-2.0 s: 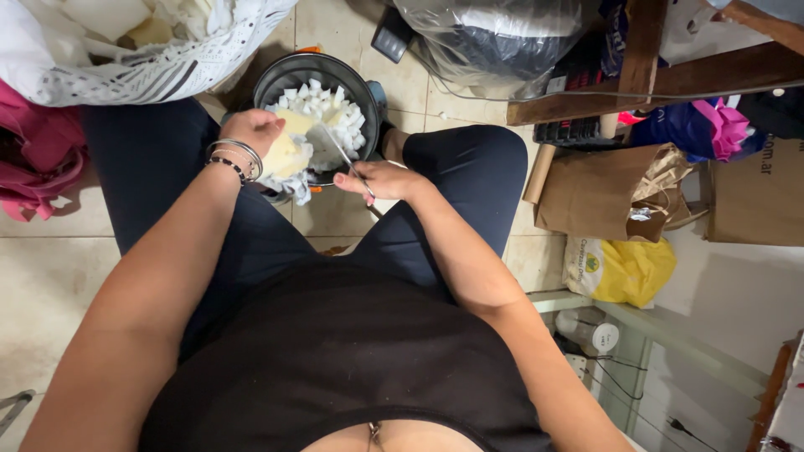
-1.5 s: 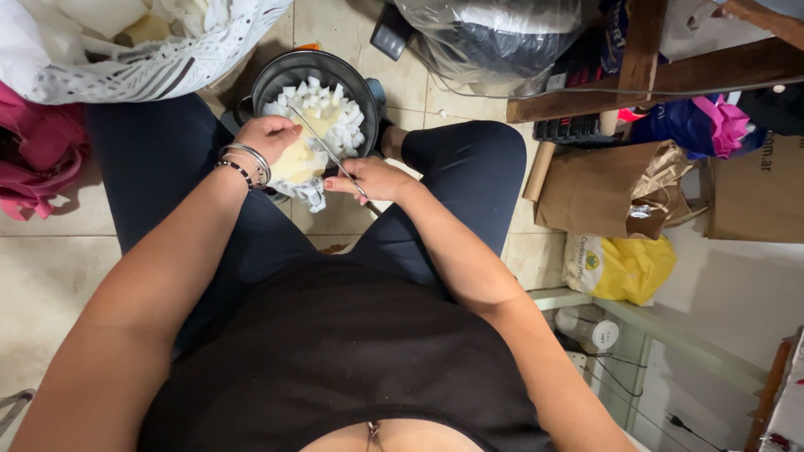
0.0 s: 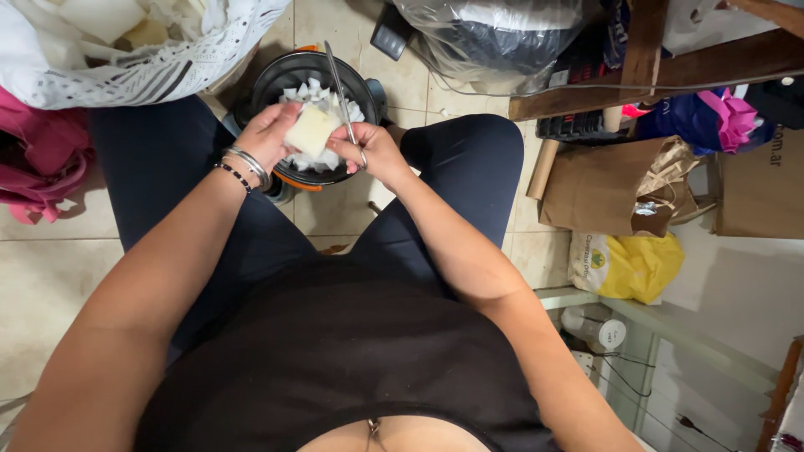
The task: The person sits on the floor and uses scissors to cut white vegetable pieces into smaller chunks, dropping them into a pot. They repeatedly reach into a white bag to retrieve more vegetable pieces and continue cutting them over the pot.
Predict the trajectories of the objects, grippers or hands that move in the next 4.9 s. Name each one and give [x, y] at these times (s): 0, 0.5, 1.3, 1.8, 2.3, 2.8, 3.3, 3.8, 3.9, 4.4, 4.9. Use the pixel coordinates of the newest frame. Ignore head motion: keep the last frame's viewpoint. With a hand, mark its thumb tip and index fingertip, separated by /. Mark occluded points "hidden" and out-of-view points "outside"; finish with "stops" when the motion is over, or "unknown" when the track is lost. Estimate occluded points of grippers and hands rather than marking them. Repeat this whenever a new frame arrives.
metal scissors: [347, 113] [356, 106] [389, 98] [360, 111] [338, 156] [333, 157] [333, 157] [333, 158] [335, 159] [339, 168] [334, 162]
yellow foam piece with white fabric: [312, 151] [300, 146] [299, 170] [301, 196] [294, 182] [299, 192] [298, 191] [299, 190] [297, 190] [260, 197] [272, 188]
pale yellow foam slice: [312, 129] [331, 138] [355, 108] [331, 125] [295, 113] [304, 129] [303, 129] [303, 132] [303, 133] [302, 148] [301, 141]
left hand: [297, 100]/[303, 103] [313, 117]/[303, 108] [285, 135]/[294, 129] [326, 138]/[322, 131] [294, 122]/[290, 130] [305, 134]/[297, 144] [305, 137]/[294, 146] [300, 139]/[290, 146] [302, 139]/[291, 144] [291, 158]/[290, 149] [287, 143]/[272, 138]
right hand: [329, 143]/[331, 138] [333, 130]/[346, 144] [362, 100]/[370, 129] [335, 125]/[346, 141] [320, 170]/[337, 185] [315, 169]/[330, 183] [315, 171]/[334, 187] [315, 171]/[337, 188] [319, 169]/[338, 187] [330, 198]/[350, 190] [325, 185]/[342, 190]

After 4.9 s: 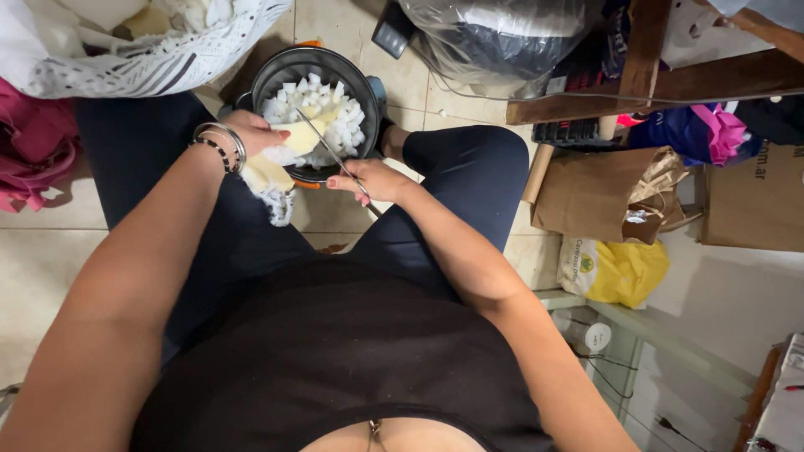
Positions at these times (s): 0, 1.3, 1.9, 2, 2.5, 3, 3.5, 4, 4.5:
yellow foam piece with white fabric: [270, 183] [272, 187] [269, 191] [268, 192] [277, 185] [297, 180] [294, 180] [285, 192] [290, 188]
pale yellow foam slice: [301, 137] [302, 142] [304, 154] [305, 154] [297, 138] [301, 132] [296, 135] [305, 151] [301, 144]
left hand: [288, 138]/[271, 133] [286, 141]/[282, 134] [290, 152]/[286, 145] [293, 153]/[289, 146] [287, 138]/[277, 134] [297, 134]/[283, 133] [296, 140]/[284, 137] [296, 153]/[299, 143] [295, 144]/[288, 136]

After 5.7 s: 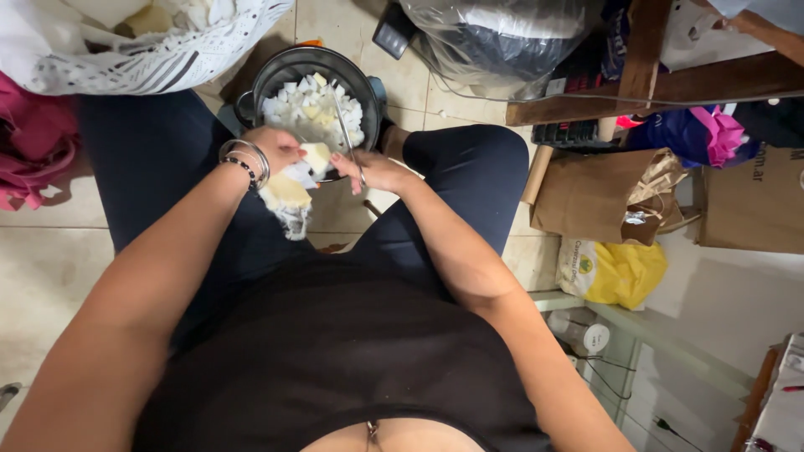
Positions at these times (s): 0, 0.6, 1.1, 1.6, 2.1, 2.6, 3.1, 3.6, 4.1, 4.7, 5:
metal scissors: [348, 144] [335, 163] [334, 163] [339, 159] [329, 156] [330, 159] [350, 128] [361, 111] [354, 111] [353, 123] [354, 162]
yellow foam piece with white fabric: [288, 196] [289, 182] [289, 181] [292, 156] [296, 171] [297, 171] [299, 173] [321, 171] [319, 185] [309, 158] [306, 151]
pale yellow foam slice: [315, 157] [310, 137] [308, 136] hidden hidden hidden hidden hidden hidden hidden hidden
left hand: [306, 157]/[301, 149] [299, 139]/[294, 132] [291, 137]/[289, 133] [285, 121]/[280, 120] [300, 131]/[296, 126] [303, 135]/[294, 130] [311, 114]/[309, 112] [329, 134]/[323, 124] [334, 181]/[317, 164] [306, 138]/[295, 129] [304, 127]/[295, 122]
right hand: [330, 156]/[338, 178] [323, 185]/[340, 191] [322, 187]/[340, 192] [327, 168]/[341, 194] [317, 174]/[334, 193] [318, 180]/[338, 193] [329, 145]/[337, 152] [336, 139]/[341, 135] [328, 141]/[336, 137] [337, 152]/[351, 149] [349, 192]/[369, 191]

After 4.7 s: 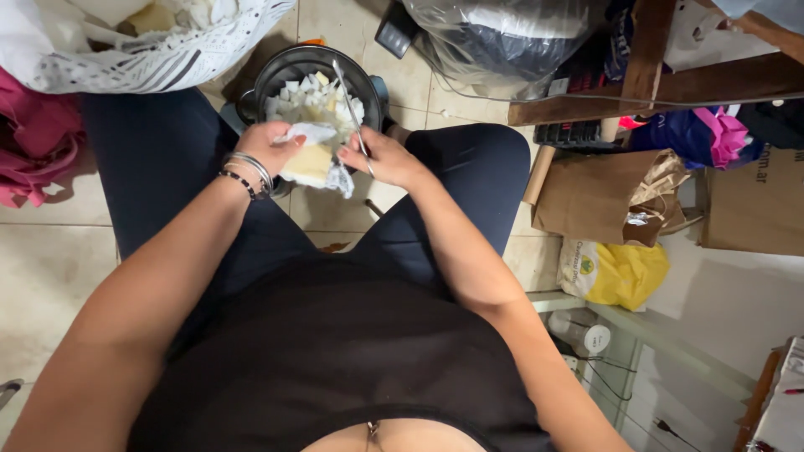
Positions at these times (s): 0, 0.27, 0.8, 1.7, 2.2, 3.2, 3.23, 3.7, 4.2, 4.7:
metal scissors: [356, 126] [357, 165] [344, 163] [347, 166] [348, 162] [344, 129] [344, 129] [359, 114] [343, 162] [331, 152]
yellow foam piece with white fabric: [312, 159] [308, 152] [314, 162] [313, 164] [315, 184] [323, 183] [323, 181] [313, 142] [296, 136] [301, 143]
left hand: [308, 139]/[298, 131] [307, 128]/[298, 124] [314, 143]/[303, 130] [314, 143]/[302, 133] [318, 161]/[315, 151] [327, 174]/[320, 135] [327, 172]/[319, 132] [327, 147]/[316, 135] [309, 116]/[298, 119] [315, 129]/[308, 127]
right hand: [339, 155]/[353, 151] [352, 195]/[371, 193] [339, 197]/[359, 186] [346, 193]/[367, 186] [338, 191]/[358, 187] [333, 165]/[335, 154] [332, 163]/[335, 154] [337, 141]/[343, 139] [326, 187]/[346, 183] [322, 174]/[335, 183]

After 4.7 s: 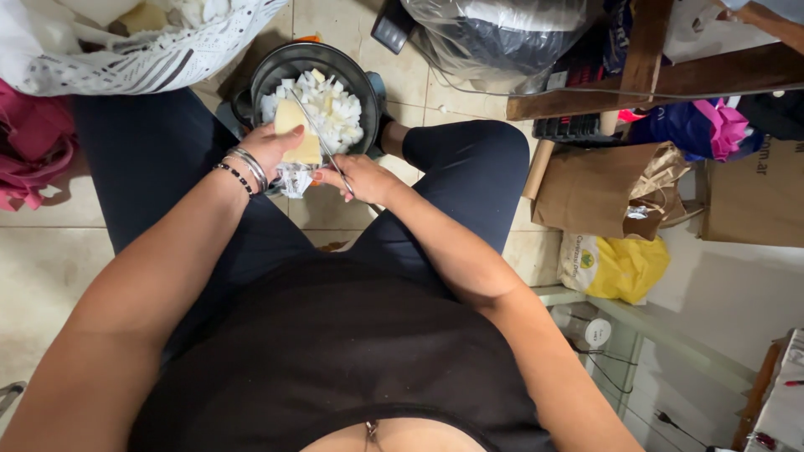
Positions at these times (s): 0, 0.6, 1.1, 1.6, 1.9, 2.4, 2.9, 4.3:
metal scissors: [327, 151] [327, 152] [325, 151] [325, 151] [329, 154] [337, 164] [333, 160] [328, 169]
yellow foam piece with white fabric: [297, 142] [299, 150] [295, 148] [301, 157] [297, 150] [293, 162] [290, 150] [294, 165]
left hand: [310, 127]/[303, 126] [314, 142]/[305, 135] [303, 125]/[292, 127] [312, 139]/[303, 139] [304, 131]/[289, 131] [309, 158]/[308, 149] [308, 134]/[300, 123] [310, 151]/[303, 143]
right hand: [318, 173]/[332, 181] [315, 172]/[333, 186] [310, 174]/[331, 188] [314, 174]/[334, 188] [315, 172]/[330, 188] [328, 198]/[354, 181] [319, 185]/[341, 181] [314, 195]/[339, 192]

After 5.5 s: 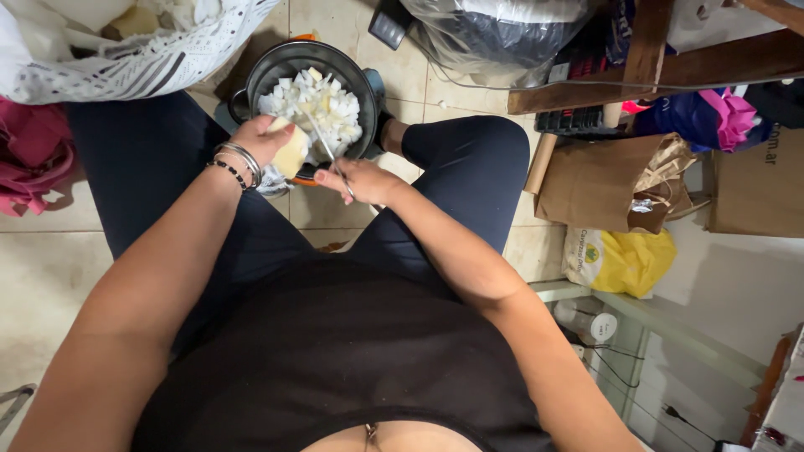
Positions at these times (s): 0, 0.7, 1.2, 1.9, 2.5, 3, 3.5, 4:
metal scissors: [329, 153] [350, 109] [354, 107] [368, 97] [329, 150] stops
yellow foam piece with white fabric: [286, 153] [303, 128] [304, 134] [305, 154] [290, 148] [285, 146] [288, 152] [290, 155]
left hand: [294, 126]/[281, 122] [317, 142]/[305, 107] [306, 133]/[294, 108] [318, 138]/[313, 131] [310, 119]/[307, 112] [288, 101]/[291, 106] [306, 118]/[306, 117] [306, 129]/[310, 123]
right hand: [314, 176]/[332, 185] [323, 149]/[324, 120] [324, 143]/[332, 114] [337, 125]/[341, 115] [320, 185]/[339, 180] stops

